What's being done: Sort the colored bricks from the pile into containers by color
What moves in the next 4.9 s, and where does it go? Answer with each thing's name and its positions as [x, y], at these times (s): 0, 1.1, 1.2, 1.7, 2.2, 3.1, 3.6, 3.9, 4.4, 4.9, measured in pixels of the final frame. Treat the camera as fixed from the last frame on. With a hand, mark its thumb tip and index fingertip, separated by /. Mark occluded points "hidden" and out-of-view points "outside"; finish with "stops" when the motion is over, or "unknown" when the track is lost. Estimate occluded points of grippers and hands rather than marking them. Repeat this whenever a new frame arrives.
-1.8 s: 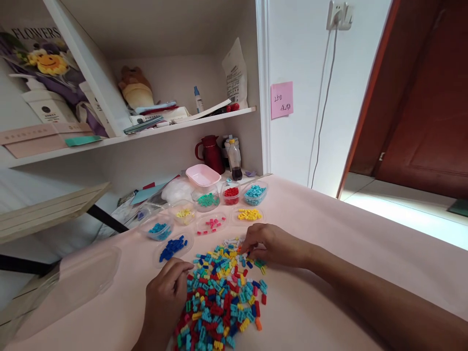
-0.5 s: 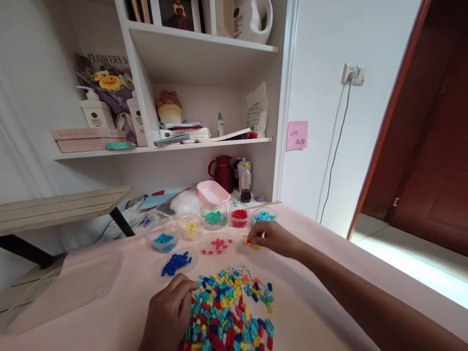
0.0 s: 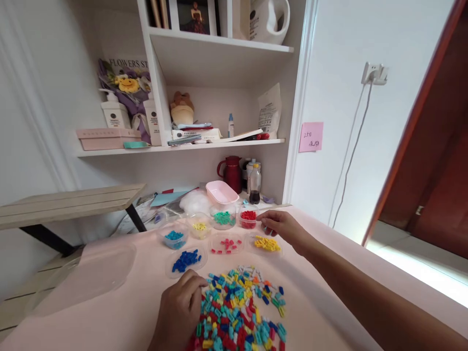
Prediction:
small pink brick: hidden hidden hidden hidden hidden hidden [255, 311] [262, 287] [270, 248] hidden
right hand: [264, 222]/[258, 223] [279, 288]/[267, 295] [280, 284]/[268, 288] [274, 287]/[265, 290] [266, 306]/[257, 311] [263, 312]/[252, 311] [261, 307]/[255, 314] [262, 283]/[258, 283] [273, 250]/[272, 250] [274, 252]/[265, 244]

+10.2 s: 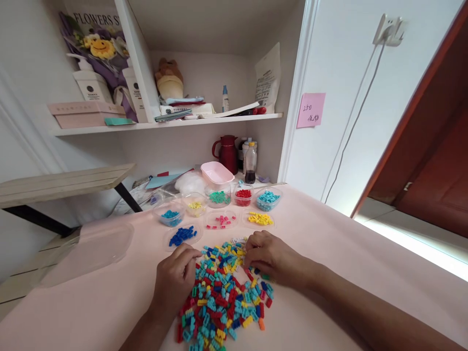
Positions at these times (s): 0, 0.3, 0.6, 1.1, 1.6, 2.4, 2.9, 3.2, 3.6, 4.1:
small red brick: hidden hidden hidden [247, 271] [270, 252] [270, 250] [267, 248] [267, 247] [268, 248] [256, 212]
right hand: [249, 265]/[244, 272] [254, 266]/[249, 270] [253, 277]/[245, 280] [251, 266]/[248, 269] [275, 253]/[275, 253] [276, 254]/[268, 250] [274, 245]/[265, 248] [276, 250]/[266, 249] [273, 251]/[268, 250] [260, 215]/[257, 215]

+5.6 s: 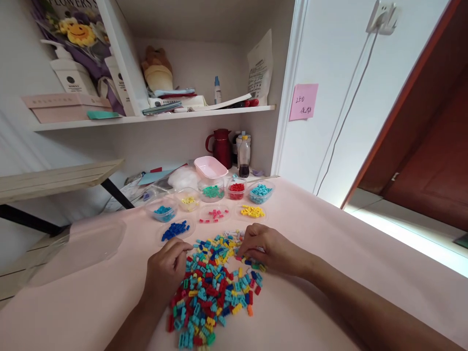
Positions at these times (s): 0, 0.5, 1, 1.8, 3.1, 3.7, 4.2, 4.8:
small red brick: [257, 290] [256, 291] [258, 290] [257, 288] [250, 242] hidden hidden hidden
right hand: [247, 255]/[237, 257] [260, 292]/[253, 293] [261, 287]/[252, 290] [264, 293]/[258, 297] [254, 244]/[251, 244] [245, 180]/[241, 178] [244, 245]/[238, 247] [255, 306]/[250, 316]

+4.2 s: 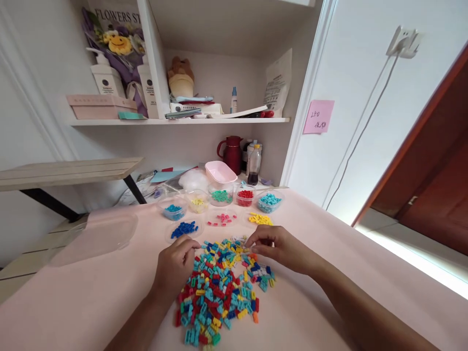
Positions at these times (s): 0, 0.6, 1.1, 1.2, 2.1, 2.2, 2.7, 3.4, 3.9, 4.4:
long red brick: [257, 304] [257, 304] [257, 304] [257, 304] [253, 307] [252, 306] [256, 327] [251, 263] [247, 221] hidden
left hand: [188, 248]/[200, 251] [190, 249]/[202, 252] [191, 250]/[203, 253] [192, 250]/[203, 253] [192, 250]/[203, 254] [192, 251]/[203, 255] [192, 252]/[203, 255] [192, 251]/[203, 255] [174, 242]/[183, 241] [172, 241]/[182, 241]
right hand: [253, 250]/[247, 251] [263, 310]/[257, 319] [263, 287]/[253, 293] [265, 296]/[255, 301] [257, 309]/[260, 315] [255, 305]/[258, 313] [257, 327]/[258, 329] [252, 266]/[252, 266] [249, 223]/[251, 225] [252, 184]/[249, 185]

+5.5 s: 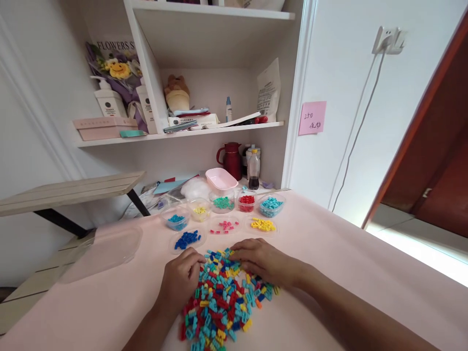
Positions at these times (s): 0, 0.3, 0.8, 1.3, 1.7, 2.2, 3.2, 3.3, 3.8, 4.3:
small sky-blue brick: hidden hidden hidden hidden [248, 259] [242, 249] [228, 269] [218, 264] [179, 245] [168, 244]
left hand: [195, 261]/[207, 266] [195, 261]/[206, 266] [196, 260]/[207, 264] [196, 261]/[207, 266] [196, 261]/[207, 264] [199, 263]/[213, 254] [227, 282]/[233, 268] [224, 279]/[230, 269] [180, 243]/[182, 247] [169, 242]/[174, 248]
right hand: [243, 268]/[228, 261] [253, 243]/[242, 246] [265, 254]/[262, 257] [253, 260]/[241, 261] [253, 261]/[247, 259] [243, 251]/[245, 250] [228, 269]/[226, 275] [229, 270]/[224, 275] [249, 233]/[242, 230] [247, 237]/[242, 238]

